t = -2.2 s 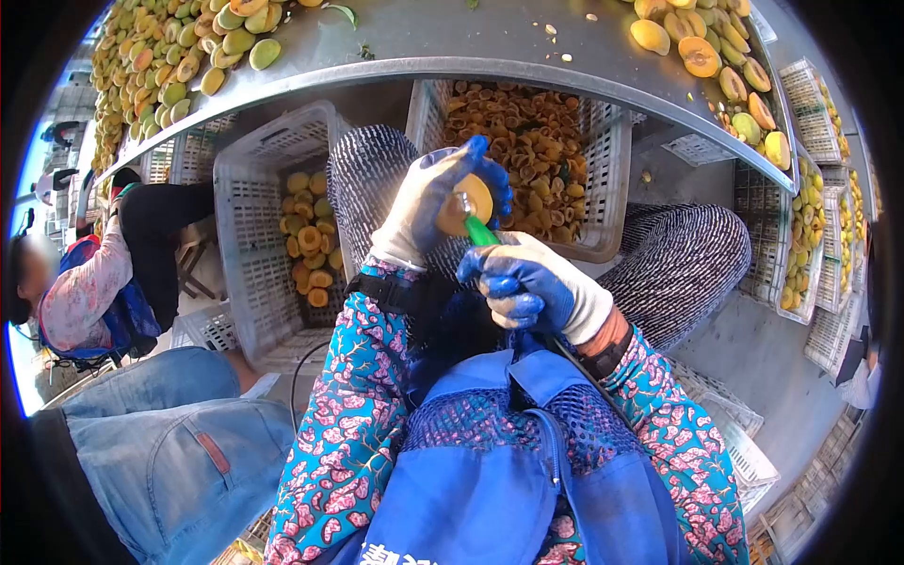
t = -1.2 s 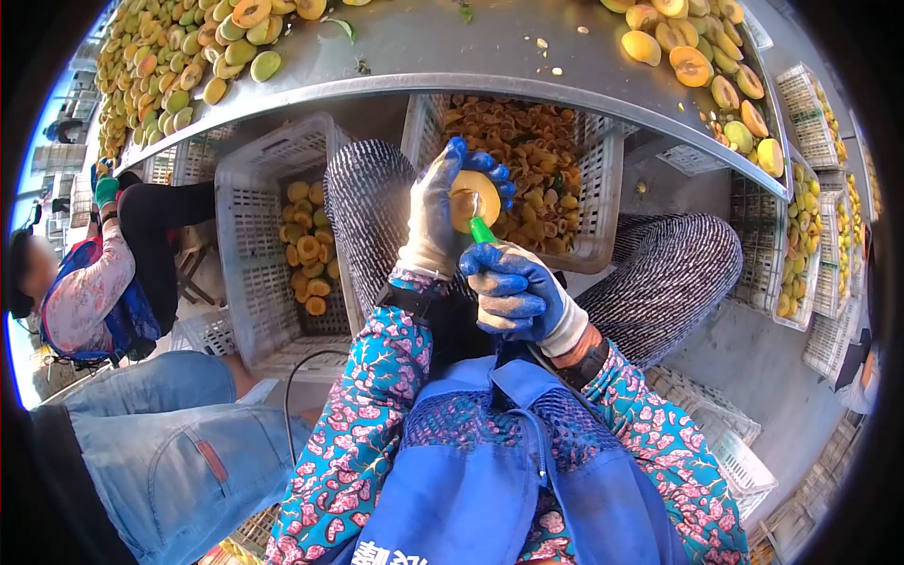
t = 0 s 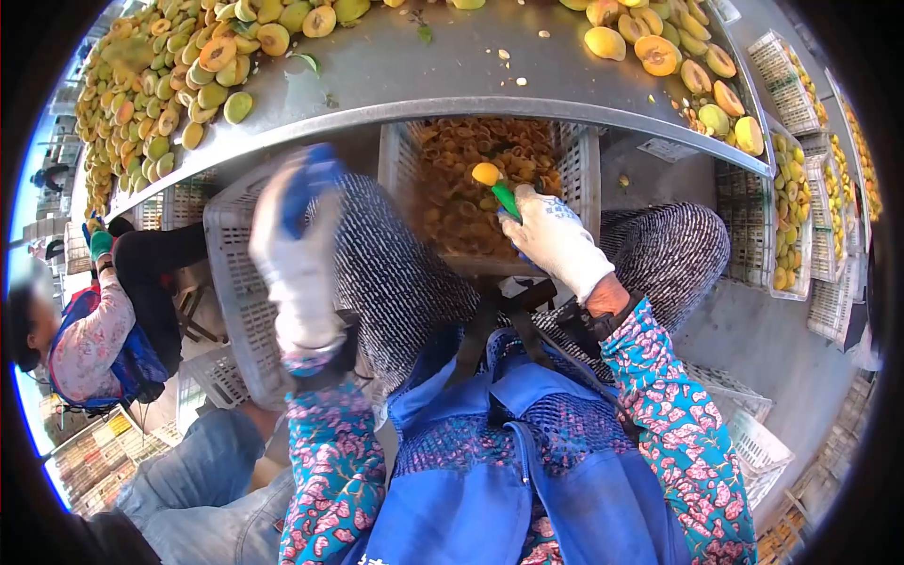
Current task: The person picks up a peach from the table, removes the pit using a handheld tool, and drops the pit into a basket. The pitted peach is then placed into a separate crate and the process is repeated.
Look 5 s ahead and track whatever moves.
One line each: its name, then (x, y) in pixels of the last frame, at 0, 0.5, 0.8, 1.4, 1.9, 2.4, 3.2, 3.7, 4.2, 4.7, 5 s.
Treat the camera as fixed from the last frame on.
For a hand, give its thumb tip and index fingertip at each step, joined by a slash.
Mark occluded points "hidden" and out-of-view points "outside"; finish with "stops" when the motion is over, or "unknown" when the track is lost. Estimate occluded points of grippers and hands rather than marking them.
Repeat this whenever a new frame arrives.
green-handled pitting tool: (504, 198) (493, 199) (510, 190) (525, 209) (553, 184) (433, 225) (373, 285) (449, 261) (442, 257) (449, 260) (442, 265)
yellow peach half: (605, 42) (605, 42) (605, 42) (615, 43) (470, 65) (401, 197) (352, 249) (434, 225) (428, 225) (437, 232) (434, 235)
left hand: (328, 185)/(306, 158) (486, 178)/(480, 162) (482, 175)/(474, 160) (641, 58)/(617, 27) (444, 12)/(497, 22) (343, 175)/(400, 153) (301, 216)/(329, 217) (408, 174)/(434, 185) (395, 172)/(438, 192) (422, 168)/(453, 205) (418, 171)/(449, 201)
right hand: (504, 219)/(523, 208) (517, 229)/(519, 219) (520, 217)/(527, 211) (531, 226)/(538, 222) (550, 205)/(562, 207) (443, 259)/(456, 228) (381, 315)/(395, 298) (445, 294)/(456, 301) (438, 285)/(443, 292) (453, 284)/(444, 297) (443, 296)/(439, 303)

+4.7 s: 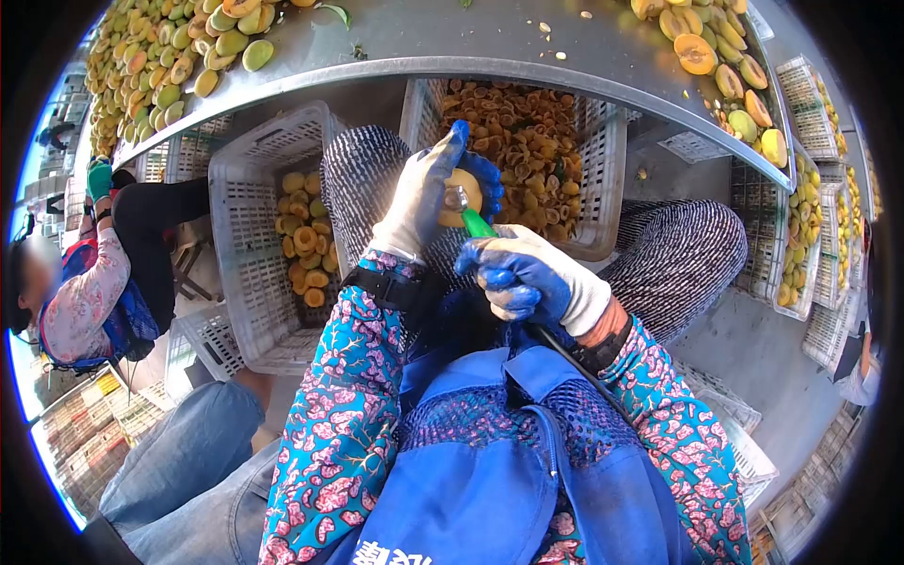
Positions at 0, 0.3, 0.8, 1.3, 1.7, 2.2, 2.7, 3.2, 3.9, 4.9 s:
green-handled pitting tool: (476, 223) (467, 228) (504, 205) (544, 190) (571, 181) (589, 175) (545, 145) (454, 200) (466, 233) (453, 243)
yellow peach half: (460, 196) (457, 198) (447, 163) hidden hidden hidden hidden hidden hidden hidden
orange peach half: (695, 54) (695, 54) (695, 54) (695, 54) (695, 54) (675, 53) (390, 115) (412, 170) (447, 198) (457, 186)
left hand: (455, 126)/(483, 168) (451, 127)/(479, 164) (411, 107)/(455, 116) (284, 108)/(277, 99) (720, 52)/(707, 17) (682, 60)/(687, 38) (356, 75)/(411, 71) (345, 134)/(408, 117) (442, 127)/(472, 164) (458, 126)/(479, 148)
right hand: (478, 248)/(467, 262) (466, 261)/(460, 269) (523, 228)/(501, 250) (536, 205)/(541, 217) (568, 195)/(571, 202) (586, 189)/(586, 194) (534, 175)/(530, 174) (460, 234)/(470, 198) (461, 266)/(469, 260) (756, 140)/(770, 146)

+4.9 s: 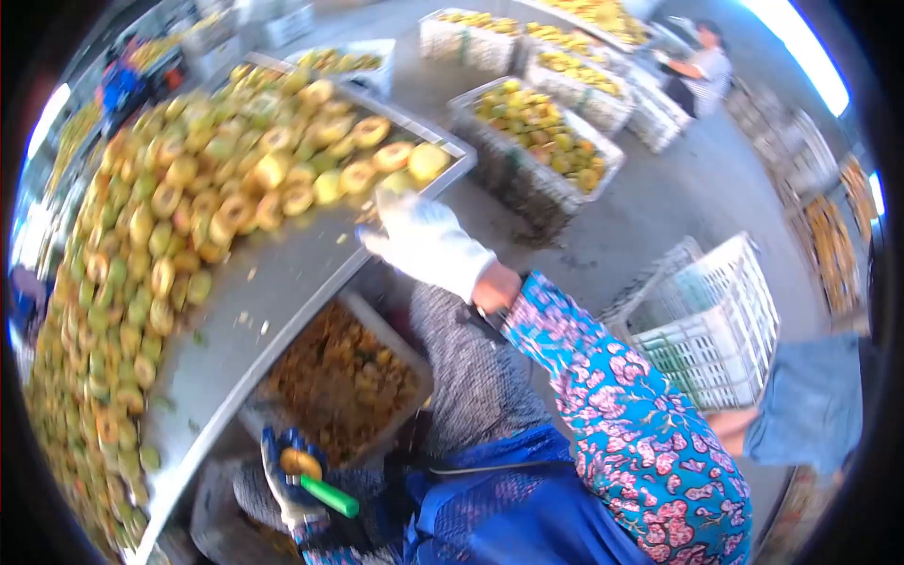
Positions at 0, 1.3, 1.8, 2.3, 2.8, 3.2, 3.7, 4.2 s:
green-handled pitting tool: (328, 494) (333, 453) (333, 481) (328, 457) (341, 409) (359, 410) (357, 404) (350, 404)
orange peach half: (299, 463) (306, 438) (321, 456) (305, 422) (244, 505) hidden hidden hidden
left hand: (262, 439)/(281, 439) (260, 423)/(287, 402) (269, 435)/(306, 424) (254, 416)/(280, 394) (198, 503)/(204, 477) (204, 503)/(198, 499) (310, 257)/(307, 260) (346, 194)/(341, 188)
right hand: (366, 232)/(385, 207) (349, 472)/(357, 457) (347, 487)/(357, 492) (338, 449)/(332, 480) (350, 427)/(355, 424) (373, 415)/(376, 406) stops

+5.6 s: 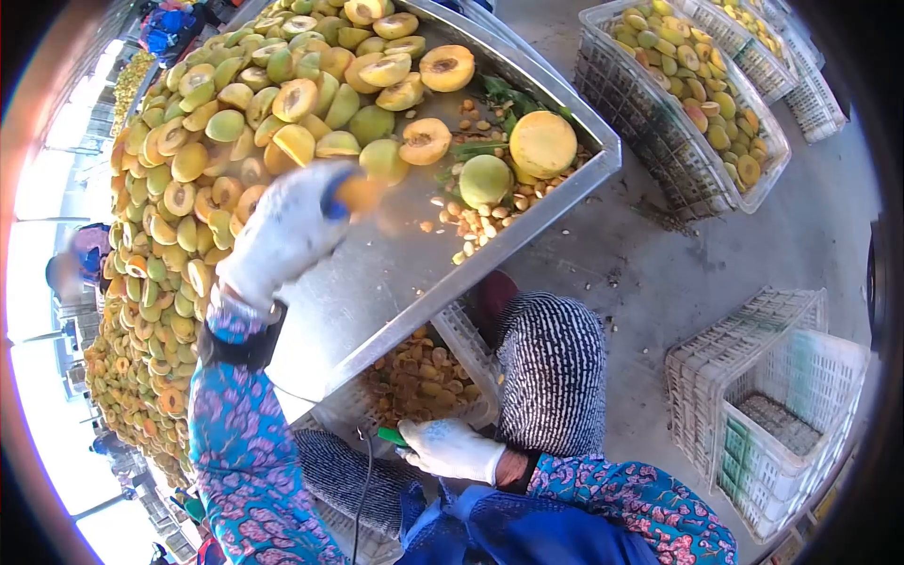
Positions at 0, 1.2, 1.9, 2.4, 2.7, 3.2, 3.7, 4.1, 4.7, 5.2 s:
green-handled pitting tool: (390, 436) (392, 439) (394, 445) (393, 433) (393, 422) (334, 503) (287, 372) (307, 390) (334, 502) (355, 512)
green peach half: (484, 181) (484, 181) (484, 181) (331, 235) (275, 431) (304, 486) (278, 373) (286, 410) (312, 495) (348, 477)
small yellow peach half: (338, 145) (388, 166) (270, 295) stops
small yellow peach half: (359, 194) hidden (238, 350) stops
left hand: (340, 212)/(352, 167) (375, 193)/(380, 156) (468, 202)/(439, 166) (284, 267)/(317, 202) (234, 454)/(249, 417) (278, 506)/(277, 484) (266, 418)/(257, 384) (241, 438)/(246, 407) (269, 502)/(286, 491) (304, 469)/(327, 469)
right hand: (404, 452)/(412, 437) (407, 454)/(416, 439) (408, 460)/(414, 439) (405, 452)/(412, 430) (400, 442)/(405, 432) (344, 518)/(343, 503) (290, 398)/(310, 374) (316, 420)/(338, 396) (352, 517)/(345, 502) (363, 530)/(374, 523)

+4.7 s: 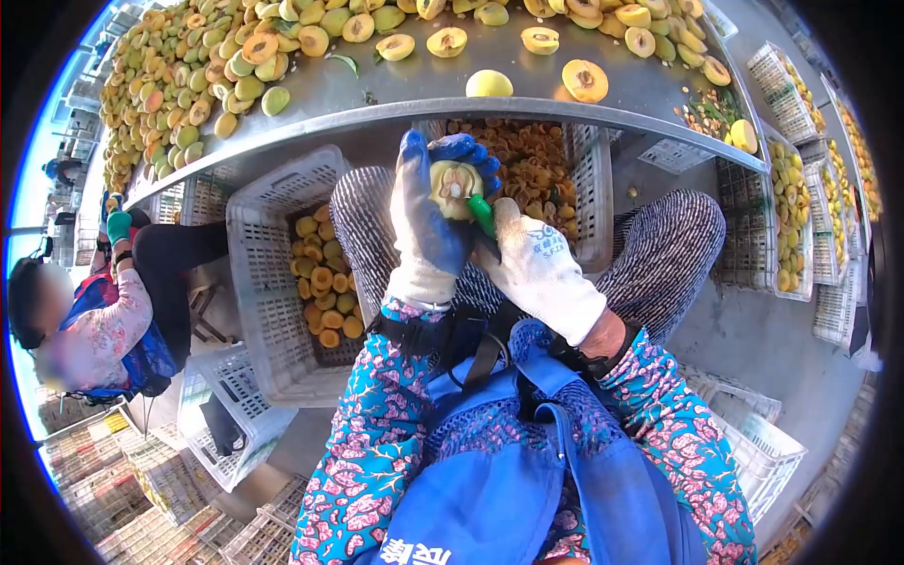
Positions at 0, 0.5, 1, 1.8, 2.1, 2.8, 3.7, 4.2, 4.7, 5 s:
green-handled pitting tool: (480, 212) (485, 246) (489, 244) (545, 202) (550, 228) (570, 205) (466, 210) (478, 236) stops
green peach half: (455, 188) (469, 218) (477, 221) (504, 194) hidden hidden hidden hidden hidden hidden
pale yellow-green peach half: (489, 86) (489, 86) (489, 86) (489, 86) (489, 86) (468, 66) (442, 184) (460, 210) stops
left hand: (407, 144)/(461, 144) (458, 160)/(484, 181) (487, 162)/(495, 192) (482, 139)/(507, 153) (322, 122)/(323, 119) (476, 44)/(470, 47) (402, 151)/(435, 143) (451, 157)/(469, 167) (442, 149)/(465, 164) (457, 148)/(477, 173)
right hand: (481, 247)/(499, 220) (477, 275)/(481, 280) (494, 266)/(485, 281) (556, 221)/(532, 237) (551, 244)/(560, 237) (559, 225)/(568, 224) (468, 238)/(482, 215) (472, 262)/(482, 259) (471, 260)/(481, 257) (478, 260)/(474, 268)

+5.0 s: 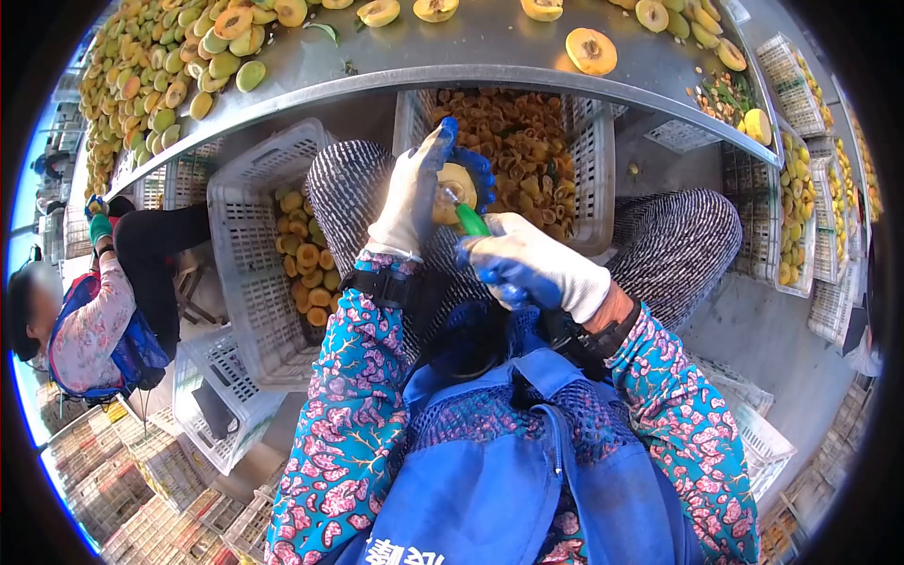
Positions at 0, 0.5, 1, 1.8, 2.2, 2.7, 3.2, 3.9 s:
green-handled pitting tool: (469, 219) (471, 218) (467, 215) (532, 202) (544, 236) (656, 115) (504, 119) (473, 199)
large orange peach half: (590, 51) (590, 51) (590, 51) (590, 51) (592, 53) (538, 50) (464, 164) (443, 166)
left hand: (445, 122)/(468, 149) (447, 122)/(472, 150) (441, 116)/(474, 144) (289, 135)/(280, 134) (608, 41)/(580, 7) (556, 39)/(538, 32) (493, 204)/(470, 150) (461, 179)/(439, 140)
right hand: (467, 251)/(463, 258) (482, 239)/(466, 258) (492, 232)/(463, 253) (538, 231)/(546, 214) (546, 251)/(551, 239) (641, 125)/(629, 137) (492, 142)/(505, 136) (478, 229)/(493, 205)

